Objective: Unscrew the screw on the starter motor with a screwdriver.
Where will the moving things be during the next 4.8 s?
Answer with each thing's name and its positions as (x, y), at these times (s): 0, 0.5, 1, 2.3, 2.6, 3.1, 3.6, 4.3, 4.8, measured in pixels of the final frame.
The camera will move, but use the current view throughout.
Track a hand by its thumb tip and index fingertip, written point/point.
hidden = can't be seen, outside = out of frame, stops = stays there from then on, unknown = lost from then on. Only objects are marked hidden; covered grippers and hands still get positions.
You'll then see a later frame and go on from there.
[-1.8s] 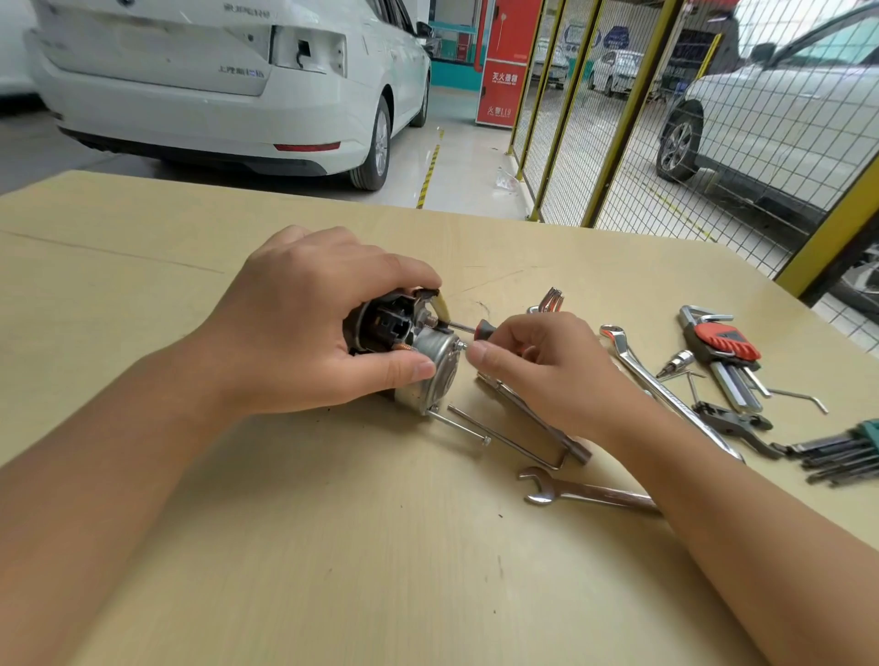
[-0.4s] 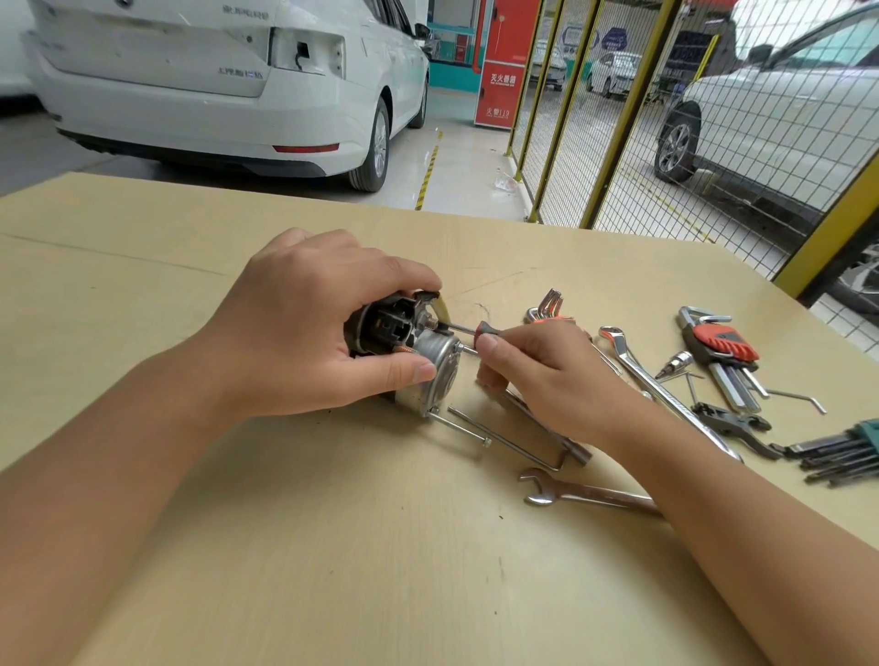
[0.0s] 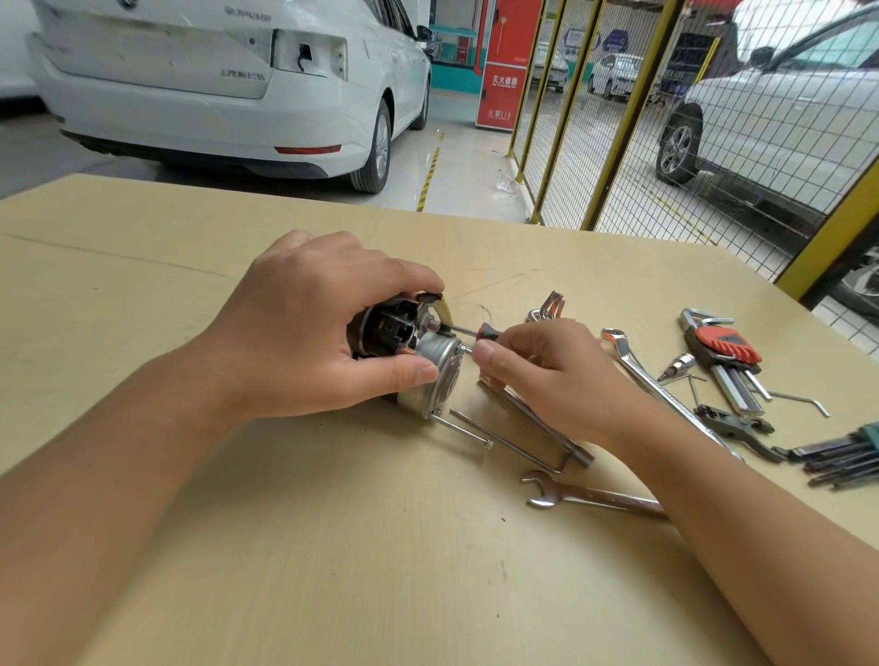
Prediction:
starter motor: (412, 353) (412, 352) (412, 351) (413, 350) (413, 349) (414, 349) (415, 344) (423, 335) (415, 334)
left hand: (436, 363)/(436, 290) (434, 364)/(435, 290) (434, 363)/(435, 289) (434, 363)/(435, 289) (436, 364)/(436, 288) (434, 364)/(435, 287) (444, 352)/(433, 279) (445, 336)/(435, 263) (423, 342)/(428, 265)
right hand: (472, 347)/(499, 386) (475, 348)/(500, 388) (478, 347)/(499, 391) (477, 350)/(503, 383) (475, 373)/(505, 365) (473, 363)/(509, 376) (483, 338)/(505, 357) (498, 326)/(509, 365) (495, 334)/(504, 368)

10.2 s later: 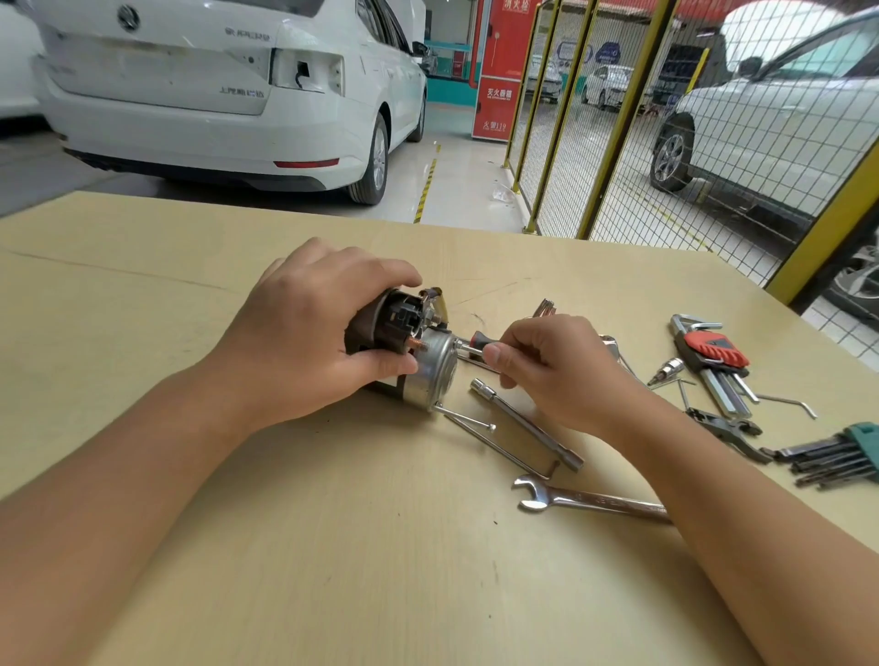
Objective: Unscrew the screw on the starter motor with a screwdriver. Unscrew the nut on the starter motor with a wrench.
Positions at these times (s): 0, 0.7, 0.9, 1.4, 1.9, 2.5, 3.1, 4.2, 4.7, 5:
starter motor: (408, 347) (387, 344) (399, 342) (388, 332) (385, 344) (388, 346) (414, 359) (413, 361) (378, 360) (372, 356)
silver combination wrench: (597, 503) (597, 503) (597, 503) (597, 503) (597, 503) (597, 503) (630, 511) (660, 417) (514, 301) (512, 318)
long steel bolt: (471, 347) hidden hidden hidden hidden hidden (484, 352) (479, 359) (466, 387) (463, 389)
left hand: (410, 366)/(412, 286) (390, 333)/(395, 263) (398, 320)/(395, 268) (407, 336)/(404, 278) (404, 367)/(405, 300) (404, 363)/(410, 303) (434, 338)/(433, 312) (410, 357)/(434, 327) (379, 375)/(394, 294) (393, 364)/(413, 292)
right hand: (487, 347)/(506, 378) (414, 302)/(427, 334) (427, 311)/(429, 335) (419, 315)/(431, 319) (432, 325)/(435, 328) (431, 315)/(440, 329) (580, 532)/(582, 495) (647, 369)/(662, 389) (566, 311)/(581, 302) (562, 327)/(577, 315)

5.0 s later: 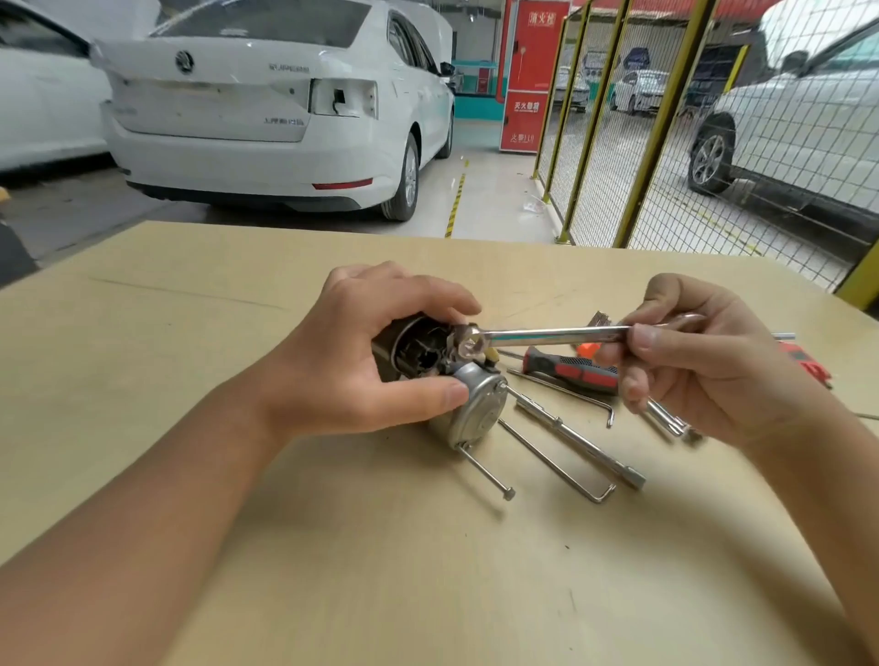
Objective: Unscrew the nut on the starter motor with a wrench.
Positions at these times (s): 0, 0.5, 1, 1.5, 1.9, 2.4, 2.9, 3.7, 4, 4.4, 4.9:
starter motor: (439, 373) (450, 384) (453, 384) (454, 386) (452, 384) (454, 387) (453, 385) (453, 385) (457, 381) (468, 392) (473, 391)
silver combination wrench: (577, 334) (545, 362) (531, 366) (544, 370) (545, 368) (542, 360) (542, 330) (528, 306) (513, 274) (667, 219) (679, 224)
left hand: (462, 382)/(477, 309) (467, 333)/(475, 321) (471, 338)/(472, 326) (469, 354)/(460, 332) (466, 355)/(464, 326) (471, 350)/(489, 312) (462, 361)/(483, 316) (458, 357)/(484, 318) (456, 365)/(460, 334) (458, 355)/(474, 355) (441, 364)/(456, 365)
right hand: (637, 343)/(648, 329) (577, 380)/(604, 379) (553, 394)/(591, 407) (564, 375)/(607, 402) (565, 372)/(599, 402) (554, 360)/(562, 378) (554, 321)/(562, 329) (547, 292)/(557, 289) (522, 255)/(544, 219) (677, 223)/(682, 282) (631, 250)/(623, 300)

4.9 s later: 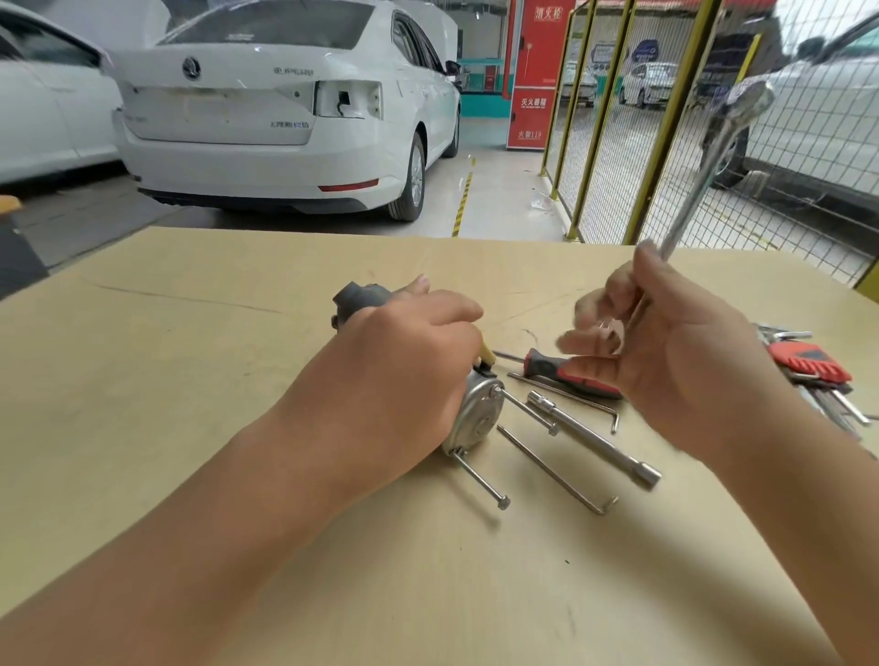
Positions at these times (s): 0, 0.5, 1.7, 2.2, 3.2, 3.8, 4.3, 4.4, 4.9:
starter motor: (470, 398) (452, 386) (419, 392) (417, 393) (411, 394) (418, 388) (420, 387) (422, 386) (424, 397)
silver combination wrench: (684, 220) (632, 275) (555, 355) (558, 351) (558, 337) (594, 306) (580, 280) (580, 276) (596, 267)
long steel bolt: (529, 411) (527, 411) (509, 444) (507, 444) (494, 448) (496, 444) (499, 446) (501, 444) (517, 419)
left hand: (436, 370)/(451, 371) (459, 389)/(478, 331) (410, 350)/(432, 328) (414, 342)/(423, 311) (385, 336)/(420, 305) (432, 382)/(449, 338) (421, 459)/(453, 319) (425, 461)/(440, 335) (411, 458)/(411, 360)
right hand: (634, 248)/(626, 301) (585, 277)/(563, 319) (504, 366)/(503, 362) (516, 362)/(514, 359) (498, 357)/(505, 347) (642, 243)/(590, 293) (640, 275)/(647, 257) (633, 277)/(641, 263) (643, 284)/(637, 276)

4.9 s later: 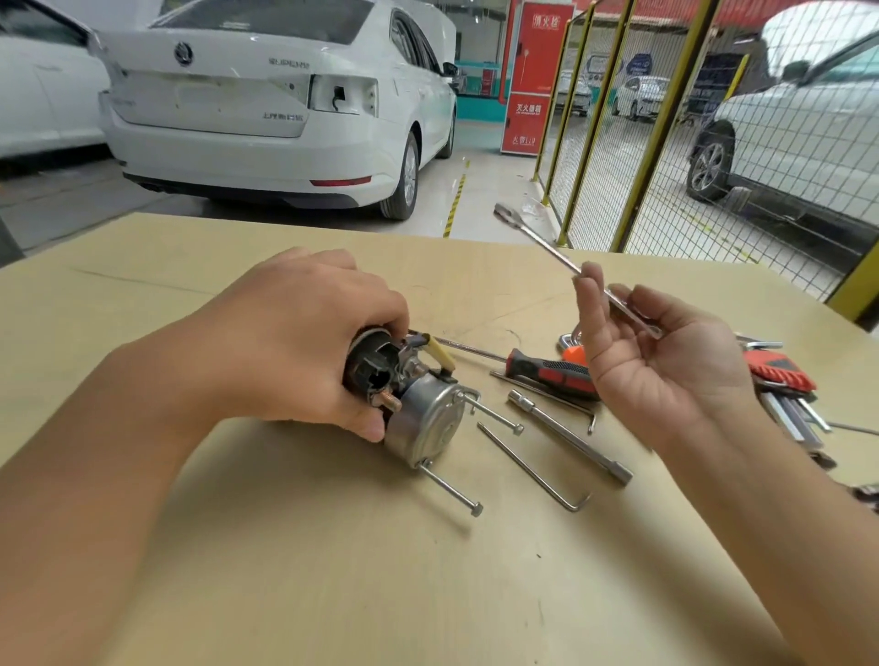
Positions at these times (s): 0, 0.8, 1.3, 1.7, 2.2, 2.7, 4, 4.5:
starter motor: (405, 390) (418, 382) (370, 306) (396, 301) (411, 313) (432, 375) (401, 337) (402, 343)
silver combination wrench: (577, 271) (555, 276) (583, 257) (566, 254) (552, 268) (537, 303) (641, 291) (559, 299)
long steel bolt: (494, 415) (495, 385) (466, 246) (487, 230) (452, 199) (572, 351) (465, 296) (410, 370)
left hand: (390, 450)/(393, 354) (431, 419)/(402, 345) (401, 308)/(350, 273) (428, 302)/(374, 267) (415, 370)/(356, 311) (498, 483)/(435, 391) (433, 383)/(404, 270) (419, 399)/(401, 283)
right hand: (621, 288)/(616, 280) (585, 300)/(580, 275) (609, 289)/(610, 264) (588, 298)/(588, 257) (563, 295)/(544, 274) (532, 318)/(502, 310) (565, 303)/(569, 295) (544, 310)/(544, 349)

